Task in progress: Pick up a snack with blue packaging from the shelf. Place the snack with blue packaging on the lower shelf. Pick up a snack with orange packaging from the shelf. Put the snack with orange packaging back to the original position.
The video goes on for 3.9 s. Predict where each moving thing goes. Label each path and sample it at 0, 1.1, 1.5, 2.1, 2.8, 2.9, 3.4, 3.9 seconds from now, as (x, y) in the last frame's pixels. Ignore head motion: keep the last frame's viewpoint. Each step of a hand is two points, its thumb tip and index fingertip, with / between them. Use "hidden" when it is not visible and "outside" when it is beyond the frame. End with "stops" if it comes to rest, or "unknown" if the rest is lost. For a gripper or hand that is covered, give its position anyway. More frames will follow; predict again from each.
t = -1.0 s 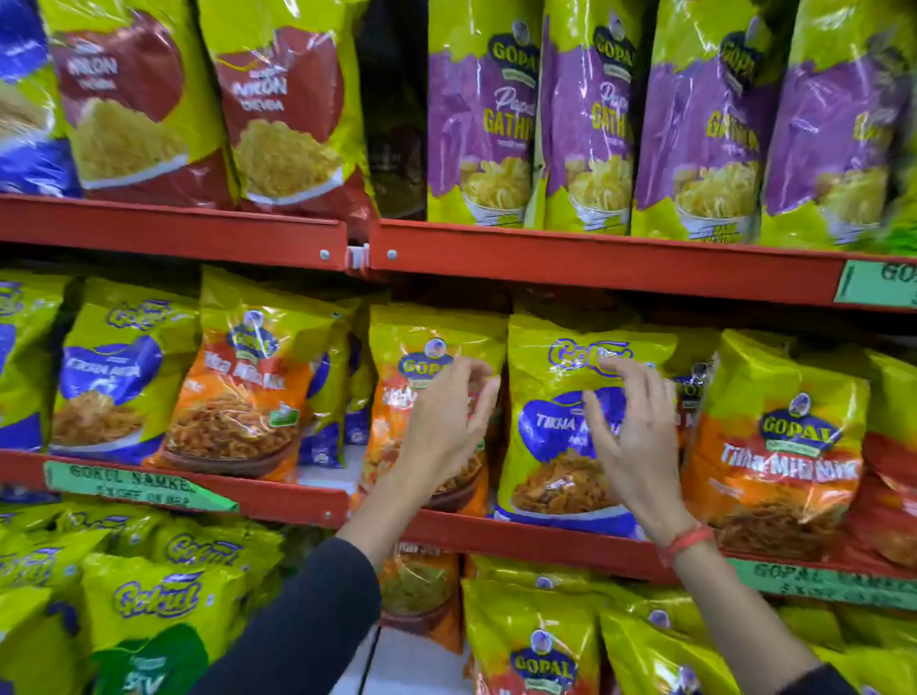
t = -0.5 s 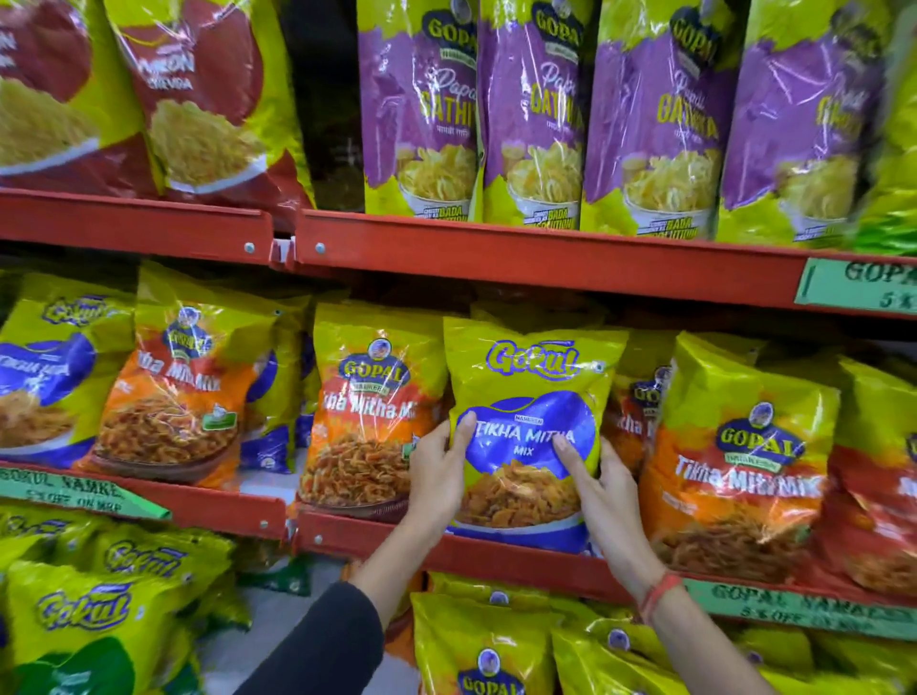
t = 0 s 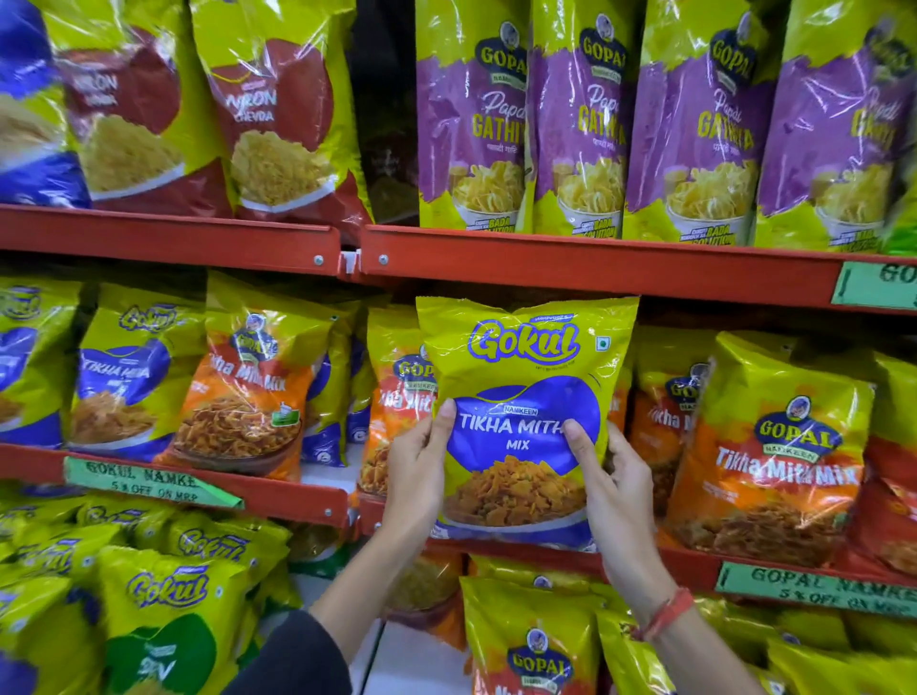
blue and yellow Gokul Tikha Mitha Mix packet: (520, 426) (350, 658) (345, 661) (346, 618) stops
orange and yellow Gopal Tikha Mitha Mix packet: (251, 380) (251, 380) (251, 380) (251, 380) (235, 375) (226, 378) (397, 405) (571, 413)
left hand: (449, 400)/(462, 441) (312, 614)/(321, 644) (313, 616)/(317, 636) (188, 381)/(203, 378) (164, 373)/(188, 374) (154, 380)/(182, 380) (327, 408)/(347, 412) (505, 406)/(520, 405)
right hand: (573, 424)/(564, 403) (387, 631)/(398, 671) (372, 621)/(374, 642) (291, 401)/(327, 379) (238, 425)/(262, 404) (234, 425)/(261, 404) (431, 447)/(442, 412) (607, 449)/(606, 423)

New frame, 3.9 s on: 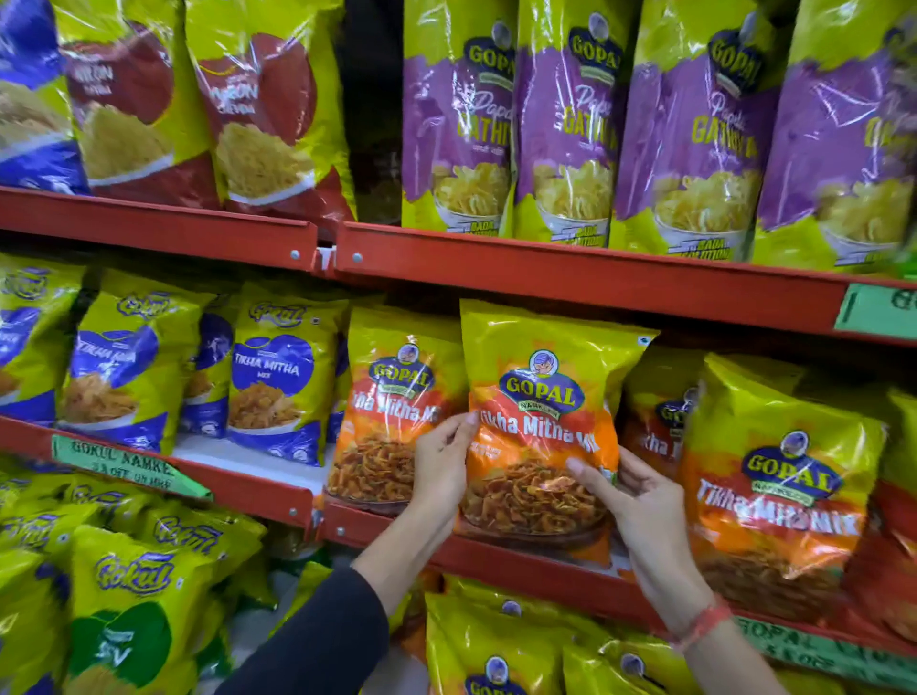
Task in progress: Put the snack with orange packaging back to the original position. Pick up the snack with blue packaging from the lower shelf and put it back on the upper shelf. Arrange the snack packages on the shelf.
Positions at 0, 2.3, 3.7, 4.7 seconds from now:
blue and yellow Gokul Tikha Mitha Mix packet: (315, 595) (261, 688) (272, 391) (265, 382)
left hand: (475, 418)/(491, 418) (195, 692)/(200, 687) (180, 349)/(198, 348) (231, 397)/(218, 349)
right hand: (572, 472)/(578, 443) (312, 691)/outside (291, 360)/(336, 348) (244, 408)/(271, 363)

